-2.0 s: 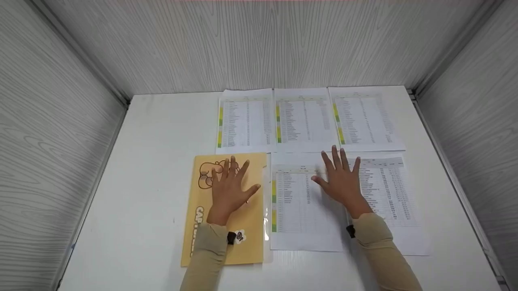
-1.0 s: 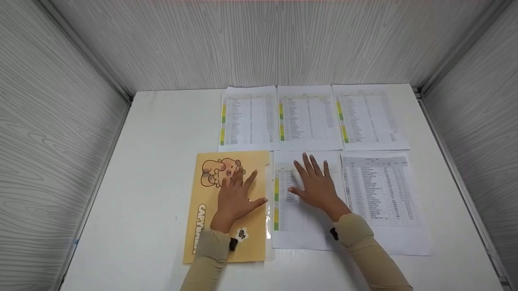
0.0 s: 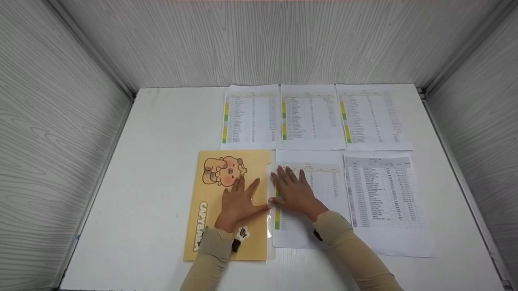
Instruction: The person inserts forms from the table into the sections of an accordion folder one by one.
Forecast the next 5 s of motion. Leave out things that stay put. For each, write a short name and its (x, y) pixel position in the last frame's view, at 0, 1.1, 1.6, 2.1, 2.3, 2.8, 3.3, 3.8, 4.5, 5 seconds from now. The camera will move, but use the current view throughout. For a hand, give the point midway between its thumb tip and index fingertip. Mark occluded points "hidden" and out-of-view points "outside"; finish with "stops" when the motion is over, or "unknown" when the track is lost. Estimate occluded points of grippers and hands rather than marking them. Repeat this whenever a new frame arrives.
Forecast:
left hand: (261, 188) (261, 188) (253, 181) (239, 182) (234, 183) (222, 186) (220, 185) (219, 187) (218, 185) (217, 182)

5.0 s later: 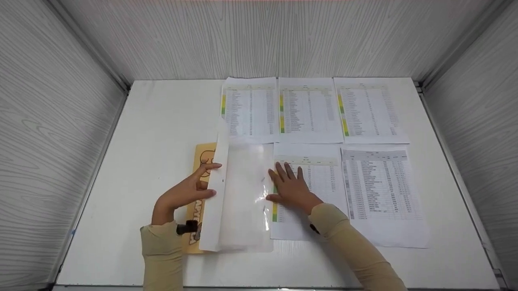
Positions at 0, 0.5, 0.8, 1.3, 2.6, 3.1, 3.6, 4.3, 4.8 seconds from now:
left hand: (215, 175) (207, 172) (204, 172) (197, 172) stops

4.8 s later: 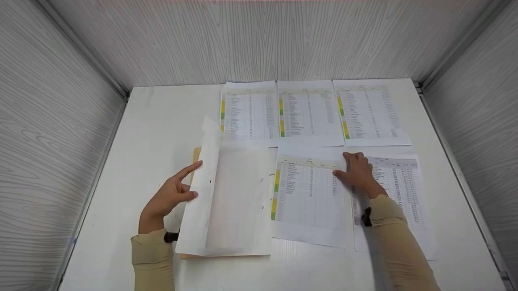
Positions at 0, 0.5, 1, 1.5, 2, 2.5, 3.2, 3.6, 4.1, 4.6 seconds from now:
printed form with yellow-green stripe: (312, 196) (312, 195) (312, 193) (313, 193) (317, 193) (315, 198) (325, 190) (331, 180) (306, 175) (281, 181)
right hand: (335, 158) (335, 159) (334, 160) (334, 159) (335, 150) (327, 165) (342, 153) (352, 141) (328, 135) (301, 137)

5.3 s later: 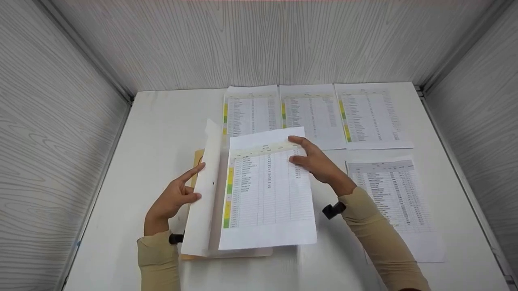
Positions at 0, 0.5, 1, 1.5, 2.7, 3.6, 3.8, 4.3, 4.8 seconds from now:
printed form with yellow-green stripe: (266, 187) (254, 189) (253, 189) (252, 189) (241, 190) (244, 188) (242, 187) (249, 186) (244, 186)
right hand: (285, 144) (273, 146) (268, 156) (267, 160) (255, 165) (257, 165) (256, 164) (264, 161) (258, 164)

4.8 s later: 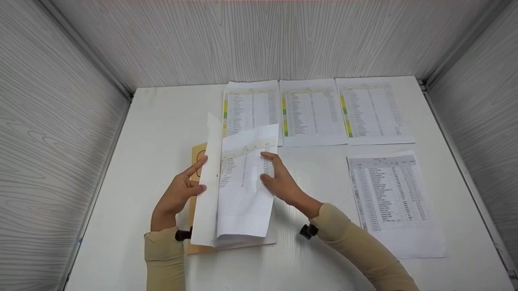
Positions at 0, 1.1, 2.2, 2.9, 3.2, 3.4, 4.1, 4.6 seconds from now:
printed form with yellow-green stripe: (244, 182) (240, 184) (240, 185) (240, 184) (234, 187) stops
right hand: (258, 160) (254, 160) (251, 161) (250, 160) (243, 164) (241, 164) (241, 165) (246, 162)

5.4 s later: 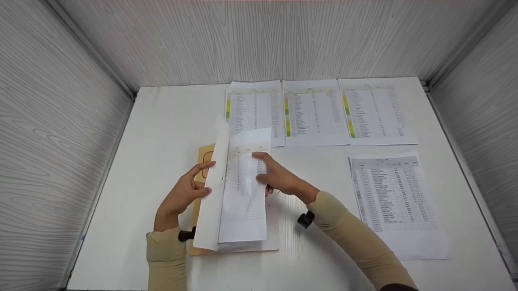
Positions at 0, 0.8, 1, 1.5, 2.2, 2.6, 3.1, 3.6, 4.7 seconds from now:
right hand: (250, 162) (251, 166) (250, 166) (247, 166) (249, 161) (250, 160) (245, 164) (241, 167) (249, 169)

